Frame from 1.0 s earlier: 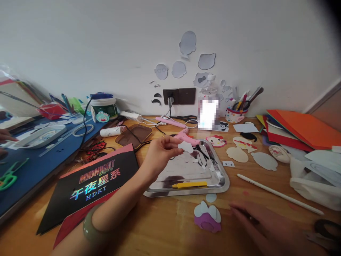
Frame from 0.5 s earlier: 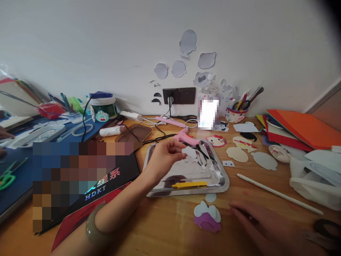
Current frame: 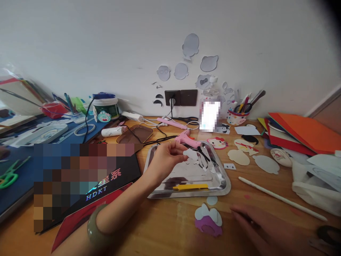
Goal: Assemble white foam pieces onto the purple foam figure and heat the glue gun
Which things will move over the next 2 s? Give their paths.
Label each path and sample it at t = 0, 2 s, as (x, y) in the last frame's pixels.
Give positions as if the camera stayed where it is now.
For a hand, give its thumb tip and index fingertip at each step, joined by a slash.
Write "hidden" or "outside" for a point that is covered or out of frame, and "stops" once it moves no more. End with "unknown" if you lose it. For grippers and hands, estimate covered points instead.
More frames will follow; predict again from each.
large white foam body piece: (190, 154) (229, 209)
left hand: (189, 158)/(186, 151) (229, 216)/(218, 203)

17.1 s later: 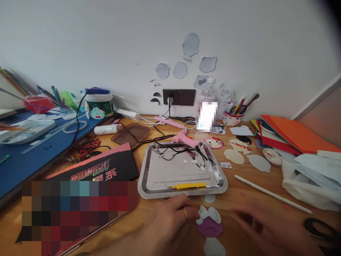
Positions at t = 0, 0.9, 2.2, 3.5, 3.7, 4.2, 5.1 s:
small notched white foam piece: hidden hidden (211, 245) (204, 252) (207, 255) (202, 240) (195, 233)
left hand: (192, 219)/(203, 219) (191, 217)/(201, 219) (210, 248)/(209, 245) outside/(200, 248) outside/(202, 247) (206, 253)/(198, 230) (195, 239)/(194, 227)
right hand: (234, 205)/(227, 201) (199, 168)/(196, 168) (219, 255)/(205, 243) outside outside/(200, 247) (212, 249)/(204, 234) (241, 221)/(231, 212)

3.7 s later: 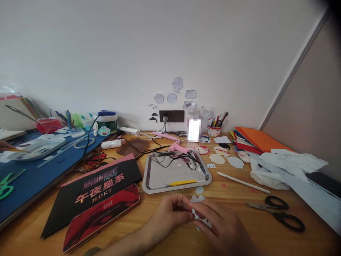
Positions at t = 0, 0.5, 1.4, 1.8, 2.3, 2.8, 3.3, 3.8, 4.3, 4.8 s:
small notched white foam piece: (194, 213) (192, 208) (188, 208) (188, 210) (187, 209) (189, 211) (188, 208) (188, 207) (191, 215) (194, 222)
left hand: (198, 218)/(192, 212) (194, 213)/(189, 204) (188, 210)/(187, 205) (184, 211)/(185, 209) (184, 211)/(184, 209) (184, 212)/(186, 210) (184, 210)/(185, 207) (184, 209)/(185, 206) (188, 216)/(189, 215) (191, 222)/(192, 221)
right hand: (198, 217)/(190, 208) (198, 211)/(193, 203) (214, 190)/(209, 187) (214, 190)/(209, 189) (216, 190)/(211, 189) (211, 180)/(208, 181) (198, 167)/(201, 173) (192, 166)/(194, 173) (210, 211)/(212, 222) (212, 218)/(213, 228)

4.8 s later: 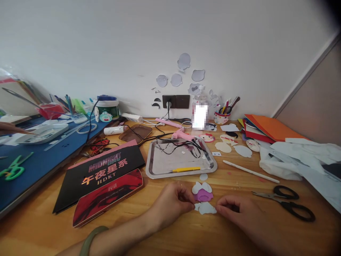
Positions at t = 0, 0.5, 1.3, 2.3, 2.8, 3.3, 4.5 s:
small notched white foam piece: (197, 206) (196, 208) (195, 212) (193, 212) (191, 222) stops
small oval white foam piece: (215, 210) (218, 224) (219, 223) (220, 217) (222, 222) stops
tiny round white foam piece: (183, 152) (183, 152) (183, 152) (183, 152) (183, 152) hidden (189, 210)
left hand: (194, 207)/(196, 206) (193, 207)/(198, 208) (192, 211)/(200, 211) (190, 211)/(202, 212) (189, 222)/(199, 220) (181, 157)/(182, 157) (188, 209)/(186, 211)
right hand: (217, 204)/(217, 213) (221, 217)/(219, 224) (222, 217)/(220, 222) (224, 213)/(221, 216) (226, 216)/(223, 222) (217, 167)/(213, 171) (232, 209)/(230, 220)

